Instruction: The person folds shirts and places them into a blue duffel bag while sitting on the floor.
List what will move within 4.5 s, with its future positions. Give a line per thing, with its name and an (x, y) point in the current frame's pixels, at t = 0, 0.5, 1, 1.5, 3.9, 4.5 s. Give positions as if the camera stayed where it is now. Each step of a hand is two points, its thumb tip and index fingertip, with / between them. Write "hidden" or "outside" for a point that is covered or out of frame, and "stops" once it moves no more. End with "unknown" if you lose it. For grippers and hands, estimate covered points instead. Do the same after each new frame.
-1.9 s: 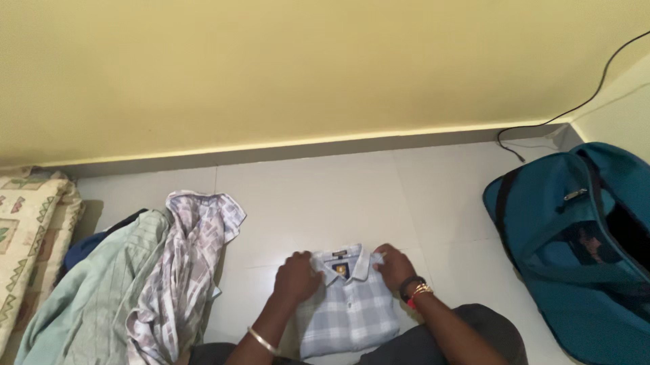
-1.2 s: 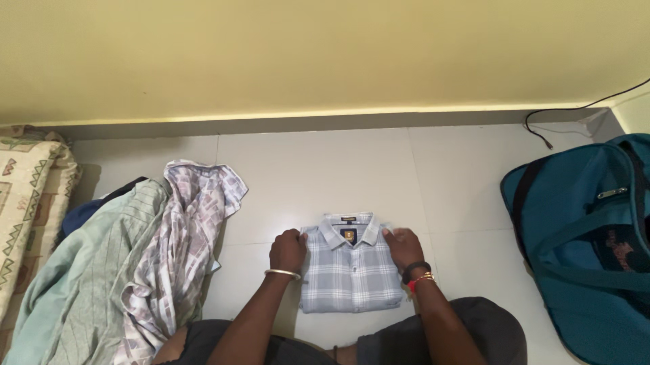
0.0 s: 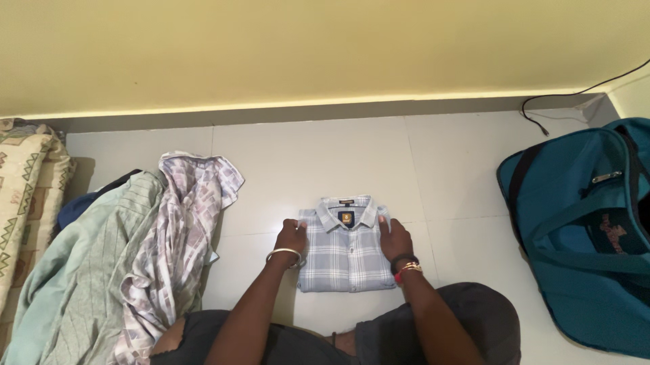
folded blue-gray plaid shirt: (345, 248) (348, 249) (352, 253) (354, 254) (342, 264) (327, 256)
teal duffel bag: (581, 228) (581, 228) (581, 228) (581, 228) hidden (457, 174)
left hand: (304, 224)/(296, 225) (312, 280)/(300, 279) (308, 279)/(302, 282) (307, 264)/(312, 268) (313, 270)/(312, 264) (297, 260)/(296, 254)
right hand: (381, 217)/(386, 229) (393, 286)/(391, 259) (393, 284)/(398, 268) (393, 285)/(399, 272) unknown

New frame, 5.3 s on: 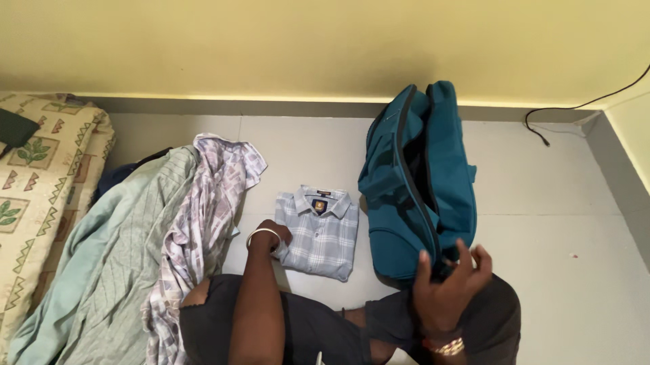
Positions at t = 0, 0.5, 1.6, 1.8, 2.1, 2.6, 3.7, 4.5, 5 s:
folded blue-gray plaid shirt: (317, 234) (325, 237) (308, 247) (312, 253) (322, 262) (306, 311) (377, 183) (373, 202) (382, 200)
teal duffel bag: (418, 185) (431, 193) (431, 193) (435, 189) (394, 184) (347, 178) (389, 198) (395, 190) (376, 190)
left hand: (285, 239)/(279, 243) (297, 249)/(281, 239) (375, 259)/(352, 268) (436, 210)/(396, 226) (342, 174)/(327, 184) (298, 173)/(285, 184) (325, 202)/(332, 188) (323, 203)/(328, 181) (328, 206)/(331, 190)
right hand: (422, 256)/(448, 245) (339, 261)/(344, 255) (331, 288)/(333, 269) (329, 293)/(333, 280) (322, 293)/(329, 289) (352, 339)/(365, 333) (377, 206)/(386, 208) (399, 206)/(416, 196) (347, 233)/(359, 201)

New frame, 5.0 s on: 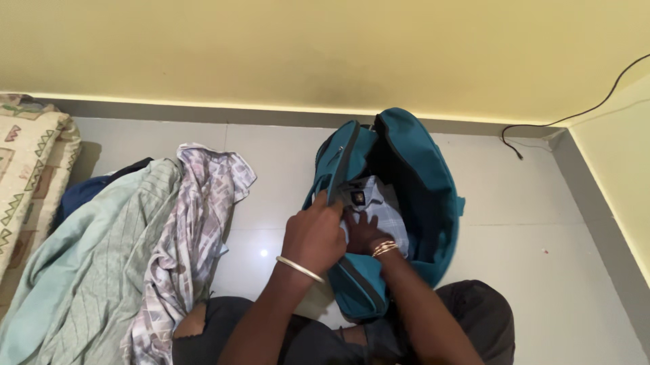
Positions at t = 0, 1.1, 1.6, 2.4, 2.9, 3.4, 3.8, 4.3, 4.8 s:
teal duffel bag: (384, 211) (381, 208) (386, 207) (373, 205) (425, 189) (513, 202) (532, 230) stops
white and lilac patterned shirt: (195, 238) (195, 238) (195, 238) (195, 238) (187, 239) (189, 240) (268, 252) (302, 267) (328, 281)
left hand: (334, 230)/(336, 211) (340, 233)/(344, 205) (336, 201)/(308, 164) (358, 239)/(345, 205) (236, 210)/(212, 201) (240, 197)/(237, 197) (358, 260)/(358, 230) (350, 276)/(363, 269) (289, 256)/(283, 247)
right hand: (339, 246)/(349, 211) (336, 248)/(334, 233) (411, 231)/(419, 213) (395, 260)/(411, 246) (473, 233)/(483, 230) (561, 255)/(570, 259) (540, 276)/(550, 283) (367, 276)/(365, 270) (376, 292)/(370, 258)

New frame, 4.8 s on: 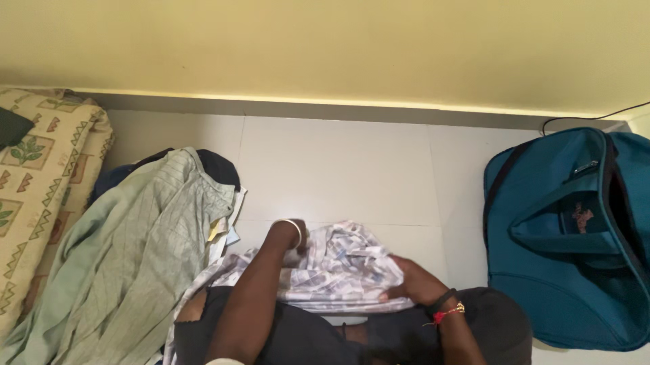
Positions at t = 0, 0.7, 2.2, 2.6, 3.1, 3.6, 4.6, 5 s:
white and lilac patterned shirt: (330, 272) (342, 222) (374, 229) (383, 238) (365, 239) (389, 254) (360, 278) (363, 276)
left hand: (302, 247)/(298, 239) (294, 241)/(278, 233) (325, 246)/(301, 238) (309, 243)/(298, 235) (279, 214)/(272, 204) (341, 305)/(325, 296) (323, 297)/(311, 295) (341, 267)/(344, 255)
right hand: (381, 287)/(378, 253) (363, 255)/(397, 226) (382, 292)/(382, 276) (433, 273)/(438, 257) (371, 287)/(370, 265) (379, 286)/(390, 282) (371, 304)/(377, 297) (363, 267)/(365, 255)

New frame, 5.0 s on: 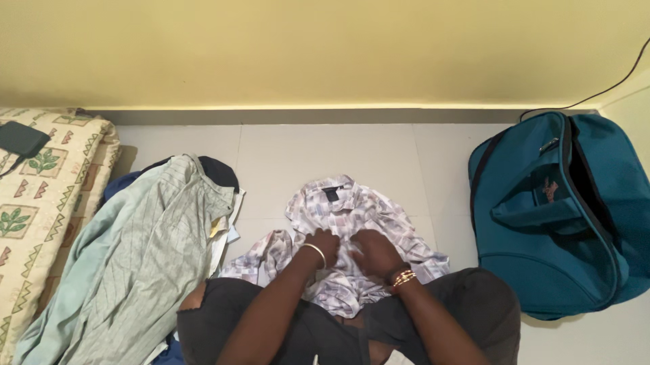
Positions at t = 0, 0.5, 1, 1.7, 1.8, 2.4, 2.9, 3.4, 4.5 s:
white and lilac patterned shirt: (345, 245) (352, 256) (350, 250) (348, 249) (351, 252) (345, 260) (340, 267) (342, 268) (345, 265)
left hand: (333, 258)/(336, 247) (341, 239)/(337, 236) (326, 212)/(312, 209) (295, 194)/(290, 196) (296, 199)/(292, 201) (305, 252)/(304, 243) (353, 234)/(353, 240) (361, 242)/(360, 237) (349, 227)/(350, 231)
right hand: (352, 254)/(355, 243) (364, 240)/(371, 243) (359, 210)/(376, 214) (411, 214)/(421, 217) (417, 222)/(425, 222) (383, 243)/(389, 230) (354, 276)/(358, 259) (365, 240)/(368, 247) (358, 255)/(363, 243)

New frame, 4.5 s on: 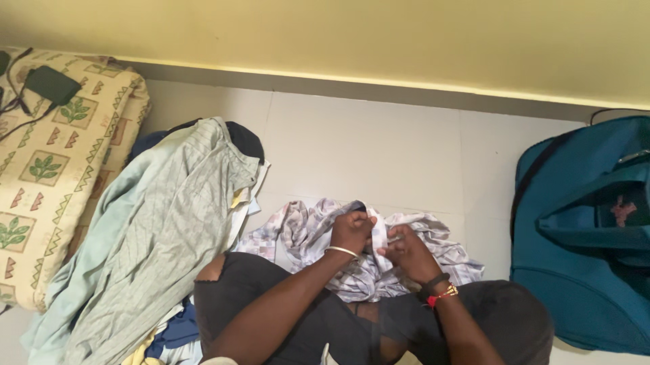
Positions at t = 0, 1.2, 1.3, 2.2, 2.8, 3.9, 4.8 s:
white and lilac patterned shirt: (366, 259) (342, 248) (341, 248) (338, 251) (352, 258) (370, 266) (378, 258)
left hand: (375, 219)/(375, 223) (399, 266)/(392, 267) (399, 265)/(395, 264) (395, 252)/(391, 254) (370, 212)/(373, 227) (377, 217)/(374, 206) (367, 211)/(371, 203)
right hand: (381, 250)/(388, 238) (393, 251)/(394, 245) (394, 252)/(395, 243) (396, 240)/(397, 239) (391, 244)/(387, 228) (429, 224)/(425, 215) (437, 228)/(433, 218)

